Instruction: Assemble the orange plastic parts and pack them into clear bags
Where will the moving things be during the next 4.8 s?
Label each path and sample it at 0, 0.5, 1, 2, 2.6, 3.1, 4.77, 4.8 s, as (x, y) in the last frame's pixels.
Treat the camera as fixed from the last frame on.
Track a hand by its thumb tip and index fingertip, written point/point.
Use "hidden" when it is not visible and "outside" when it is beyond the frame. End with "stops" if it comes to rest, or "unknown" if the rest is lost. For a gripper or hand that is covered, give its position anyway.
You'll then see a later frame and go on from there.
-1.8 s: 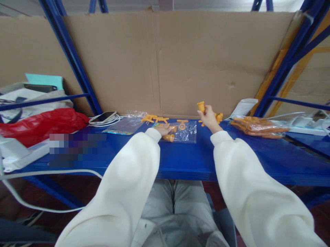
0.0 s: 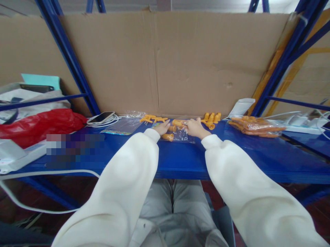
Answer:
left hand: (169, 123)/(169, 120) (172, 124)/(174, 119) (173, 125)/(176, 123) (174, 126)/(174, 121) (174, 126)/(174, 121) (173, 127)/(174, 121) (172, 126)/(173, 123) (172, 126)/(173, 123)
right hand: (186, 127)/(183, 128) (183, 127)/(183, 130) (181, 130)/(178, 129) (181, 136)/(179, 133) (178, 126)/(180, 124) (179, 126)/(180, 125) (193, 123)/(192, 122) (195, 122)/(194, 122)

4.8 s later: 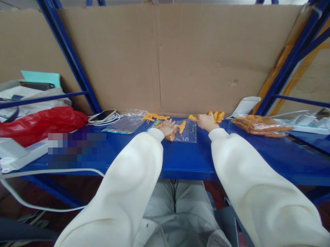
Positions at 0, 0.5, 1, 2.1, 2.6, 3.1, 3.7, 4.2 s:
orange plastic horn-shaped part: (195, 119) (204, 131) (202, 131) (204, 137) stops
left hand: (176, 125)/(176, 122) (171, 121)/(173, 115) (168, 126)/(169, 126) unknown
right hand: (199, 121)/(198, 121) (199, 134)/(197, 128) (196, 126)/(195, 125) (185, 126)/(187, 130) (188, 133)/(186, 123) (187, 131)/(186, 127) (187, 130)/(186, 124) (185, 131)/(180, 131)

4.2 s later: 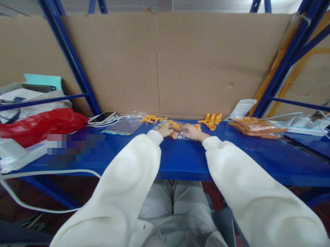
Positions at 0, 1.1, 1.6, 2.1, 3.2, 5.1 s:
orange plastic horn-shaped part: (199, 128) (199, 128) (201, 132) (202, 120) (186, 129) (179, 133)
right hand: (182, 132)/(177, 132) (184, 130)/(179, 127) (196, 130)/(199, 132) (204, 123)/(205, 123) (186, 129)/(186, 131) (183, 132)/(184, 128)

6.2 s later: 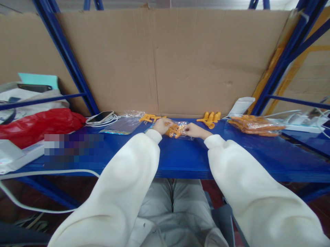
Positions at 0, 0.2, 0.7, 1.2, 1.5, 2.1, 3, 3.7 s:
orange plastic horn-shaped part: (208, 123) (208, 123) (208, 123) (200, 126) (196, 128) (197, 128) hidden (184, 126)
left hand: (171, 124)/(173, 124) (171, 124)/(172, 124) (170, 124)/(172, 125) (170, 126)/(171, 127) (169, 126)/(170, 128) (168, 125)/(169, 126) (167, 120)/(168, 121) (166, 119)/(168, 120)

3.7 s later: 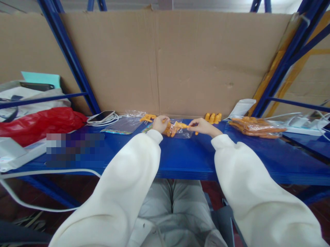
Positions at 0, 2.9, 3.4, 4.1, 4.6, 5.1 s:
orange plastic horn-shaped part: (186, 127) (180, 133) hidden hidden hidden hidden
right hand: (186, 129)/(187, 130) (180, 130)/(183, 127) (181, 127)/(183, 124) (184, 130)/(186, 131) (186, 117)/(189, 125) (195, 120)/(196, 120)

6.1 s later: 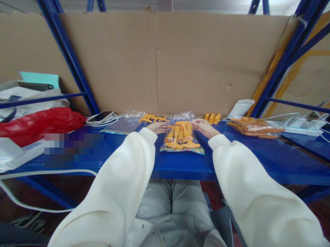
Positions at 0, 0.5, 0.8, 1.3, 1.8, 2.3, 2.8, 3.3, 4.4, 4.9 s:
clear plastic bag with colorful header: (181, 134) (183, 139) (181, 140) (180, 142) (180, 142) (180, 142) (181, 142) stops
left hand: (168, 123)/(169, 123) (167, 125)/(169, 124) (168, 125)/(168, 124) (166, 127)/(166, 125) (163, 127)/(166, 128) (162, 127)/(167, 129) (175, 128)/(180, 126) (172, 126)/(178, 128) (174, 128)/(179, 131) (173, 128)/(178, 127)
right hand: (190, 123)/(193, 122) (188, 125)/(190, 124) (188, 125)/(190, 125) (191, 127)/(190, 126) (194, 129)/(192, 129) (191, 124)/(191, 129) (187, 130)/(177, 130) (192, 128)/(184, 131) (189, 127)/(183, 131) (186, 127)/(181, 130)

